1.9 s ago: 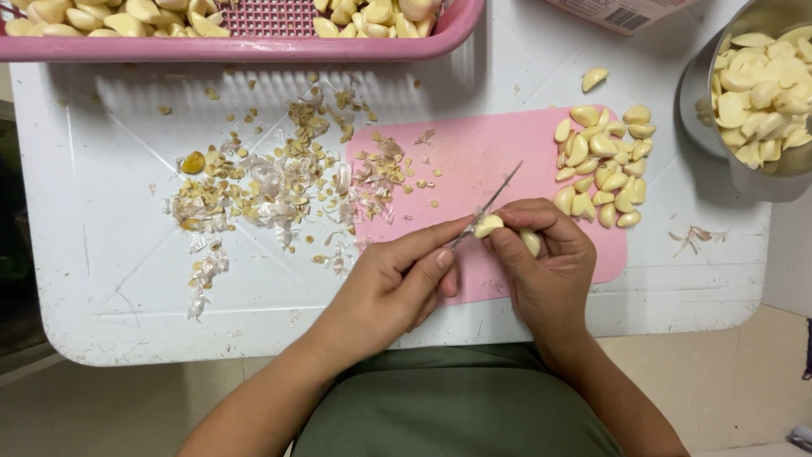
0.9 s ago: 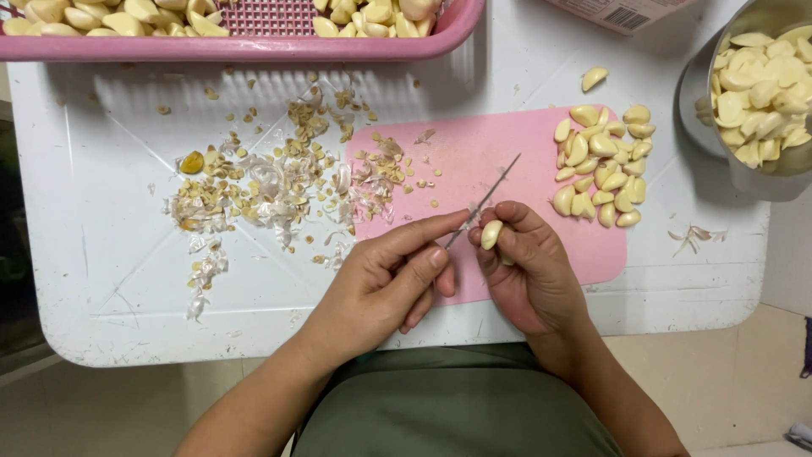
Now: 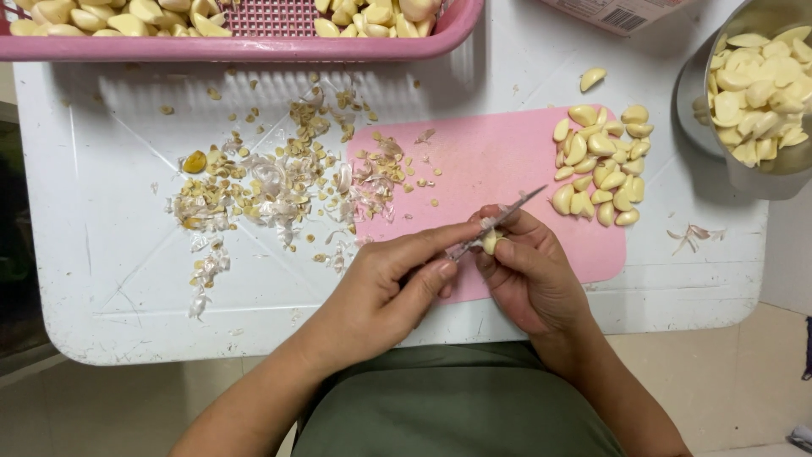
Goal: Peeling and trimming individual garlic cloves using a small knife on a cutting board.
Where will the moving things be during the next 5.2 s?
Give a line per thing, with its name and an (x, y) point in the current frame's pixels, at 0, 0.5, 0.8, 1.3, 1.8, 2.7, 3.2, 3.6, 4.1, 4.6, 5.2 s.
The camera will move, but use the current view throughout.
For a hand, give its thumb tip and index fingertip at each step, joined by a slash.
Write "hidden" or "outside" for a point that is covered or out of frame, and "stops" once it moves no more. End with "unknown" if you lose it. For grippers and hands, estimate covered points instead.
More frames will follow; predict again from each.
small paring knife: (485, 230) (489, 246) (490, 236) (488, 226) (475, 220) (493, 231) (489, 224) (469, 210) (473, 218) (449, 212) (484, 242)
handful of garlic cloves: (492, 241) (494, 233) (498, 233) (500, 235) (494, 233) (510, 235) (511, 233) (503, 229) (504, 231) (504, 233) (514, 235)
left hand: (450, 268)/(480, 226) (457, 280)/(480, 222) (457, 273)/(483, 234) (453, 266)/(480, 225) (446, 261)/(470, 222) (466, 271)/(486, 217) (459, 263)/(482, 221) (447, 253)/(468, 213) (446, 259)/(469, 218) (431, 253)/(448, 211) (451, 278)/(477, 232)
right hand: (495, 245)/(487, 214) (490, 246)/(488, 210) (490, 247)/(492, 211) (489, 247)/(495, 214) (491, 244)/(491, 213) (485, 243)/(505, 195) (489, 237)/(513, 188) (495, 234)/(513, 184) (489, 238)/(509, 186) (485, 244)/(516, 181) (480, 242)/(520, 166)

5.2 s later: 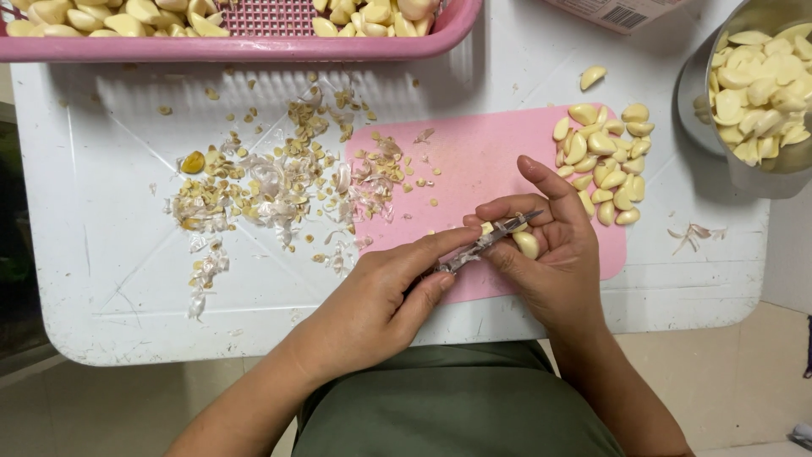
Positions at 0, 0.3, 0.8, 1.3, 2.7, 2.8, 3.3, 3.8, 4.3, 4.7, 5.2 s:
small paring knife: (482, 242) (486, 238) (462, 229) (464, 228) (408, 205) (413, 204) (418, 209) stops
handful of garlic cloves: (513, 235) (512, 234) (508, 232) (508, 233) (332, 13) (334, 11) hidden hidden hidden hidden hidden
slender garlic clove: hidden hidden hidden hidden hidden hidden hidden hidden (568, 152) (648, 135) (579, 150)
left hand: (449, 279)/(475, 232) (449, 275)/(478, 232) (436, 265)/(460, 216) (438, 261)/(465, 221) (397, 234)/(417, 193) (399, 233)/(419, 192) (407, 233)/(421, 192) stops
right hand: (479, 243)/(519, 166) (481, 238)/(520, 162) (482, 241)/(523, 159) (485, 241)/(525, 159) (350, 16)/(335, 30) (353, 12)/(334, 26) (498, 39)/(481, 34) (563, 145)/(552, 126) (582, 148)/(571, 136) (672, 120)/(656, 123) (579, 165)/(578, 152)

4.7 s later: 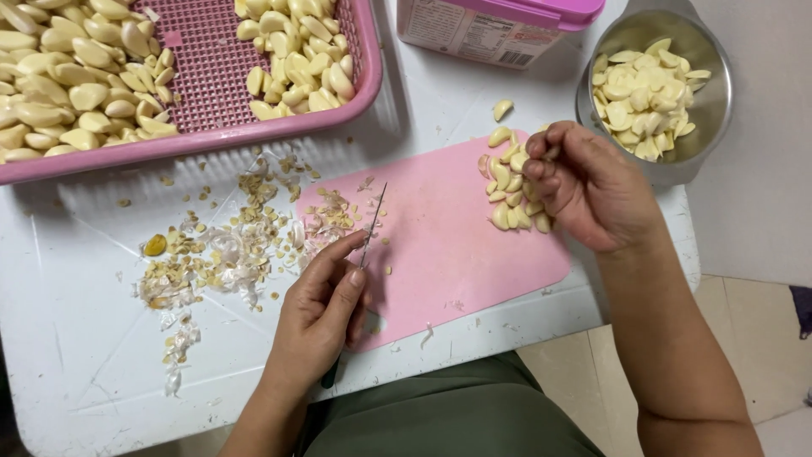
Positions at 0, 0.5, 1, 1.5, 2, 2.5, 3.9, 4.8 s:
small paring knife: (365, 248) (368, 247) (368, 248) (403, 264) (405, 262) (413, 254) (385, 290) (413, 260)
slender garlic clove: (549, 152) (501, 173) (469, 210) (425, 249) (426, 248) (430, 247) hidden (465, 265)
plump garlic clove: hidden hidden hidden (498, 216) (498, 216) (498, 216) (468, 240) (451, 247)
left hand: (358, 274)/(368, 237) (360, 275)/(370, 236) (357, 280)/(370, 240) (383, 319)/(403, 270) (386, 314)/(404, 267) (370, 334)/(407, 268) (372, 319)/(386, 273) (394, 298)/(408, 250)
right hand: (565, 138)/(553, 142) (504, 186)/(501, 174) (475, 215)/(470, 203) (430, 259)/(435, 250) (430, 258)/(436, 249) (433, 255)/(439, 250) (470, 256)/(469, 226) (463, 255)/(429, 233)

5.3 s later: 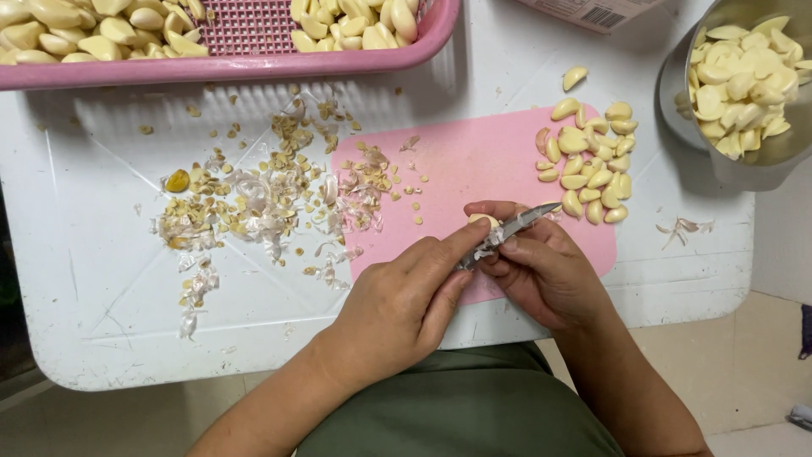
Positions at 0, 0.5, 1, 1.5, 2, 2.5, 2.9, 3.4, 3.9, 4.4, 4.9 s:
small paring knife: (492, 240) (443, 205) (469, 235) (446, 221) (480, 245) (479, 240) (474, 238) (427, 206) (415, 203) (475, 253) (473, 245)
slender garlic clove: (510, 242) (504, 237) (502, 243) (500, 250) hidden hidden hidden (490, 237) (492, 252) hidden hidden
left hand: (463, 277)/(480, 227) (430, 242)/(441, 196) (448, 271)/(465, 224) (430, 256)/(445, 210) (458, 283)/(469, 227) (456, 274)/(465, 230) (457, 269)/(462, 231) (416, 245)/(421, 210) (409, 242)/(408, 201) (453, 287)/(458, 229) (450, 282)/(467, 234)
right hand: (502, 244)/(473, 210) (497, 245)/(470, 211) (497, 243)/(468, 213) (495, 228)/(470, 208) (491, 228)/(474, 210) (479, 226)/(475, 216) (477, 230)/(472, 214) (483, 240)/(479, 201) (487, 225)/(468, 203) (484, 233)/(471, 201) (485, 242)/(471, 211)

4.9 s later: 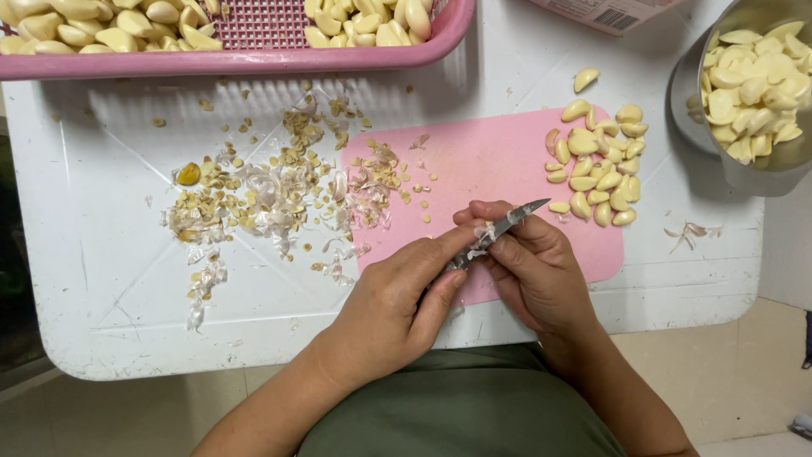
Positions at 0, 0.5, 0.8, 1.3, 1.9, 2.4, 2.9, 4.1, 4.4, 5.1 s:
small paring knife: (482, 241) (459, 225) (477, 239) (462, 223) (464, 220) (475, 238) (448, 206) (494, 243) (493, 233) (494, 236)
slender garlic clove: hidden hidden (512, 239) hidden hidden hidden (616, 228) hidden hidden hidden
plump garlic clove: (482, 232) (480, 229) (480, 228) (478, 227) (477, 226) (476, 219) (604, 218) (520, 253) stops
small garlic clove: (560, 207) (560, 207) (560, 207) (560, 207) (560, 207) (560, 207) hidden (499, 214) stops
left hand: (458, 277)/(476, 230) (444, 261)/(459, 218) (456, 276)/(471, 227) (446, 263)/(457, 212) (449, 260)/(464, 214) (457, 272)/(470, 223) (435, 243)/(442, 203) (473, 275)/(484, 227) (472, 266)/(486, 223) (474, 267)/(485, 219)
right hand: (492, 240)/(479, 208) (492, 237)/(480, 213) (489, 238)/(477, 211) (489, 235)/(478, 210) (485, 234)/(475, 209) (485, 234)/(471, 209) (565, 211)/(551, 204) (501, 214)/(488, 214) (502, 214)/(480, 214) (506, 215)/(489, 216)

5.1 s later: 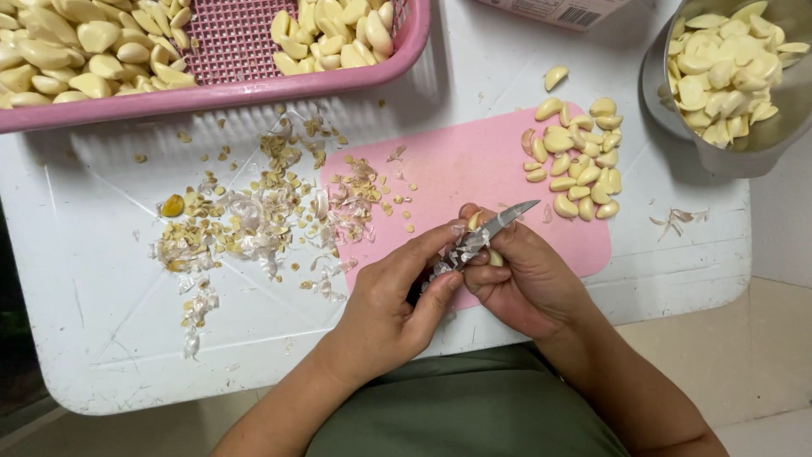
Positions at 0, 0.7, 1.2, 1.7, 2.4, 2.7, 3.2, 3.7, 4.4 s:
small paring knife: (469, 245) (462, 235) (417, 202) (397, 208) (405, 231) (406, 228) (381, 216) (396, 218) (411, 223)
plump garlic clove: (495, 258) (484, 261) (493, 230) (437, 89) (415, 202) (437, 204) (442, 198) (464, 212) (454, 200)
small garlic clove: (475, 221) (473, 211) (471, 204) (419, 99) (408, 209) (422, 201) (423, 203) (435, 192) (433, 198)
left hand: (453, 278)/(458, 229) (448, 267)/(450, 228) (410, 244)/(412, 209) (390, 250)/(394, 205) (395, 269)/(386, 217) (394, 265)/(394, 220) (375, 259)/(378, 214) (380, 261)/(376, 210) (397, 261)/(396, 210)
right hand: (484, 221)/(468, 224) (466, 232)/(460, 222) (478, 211)/(467, 188) (436, 123)/(361, 26) (397, 218)/(369, 154) (407, 220)/(372, 157) (421, 217)/(382, 163) (442, 186)/(413, 175) (432, 203)/(425, 183)

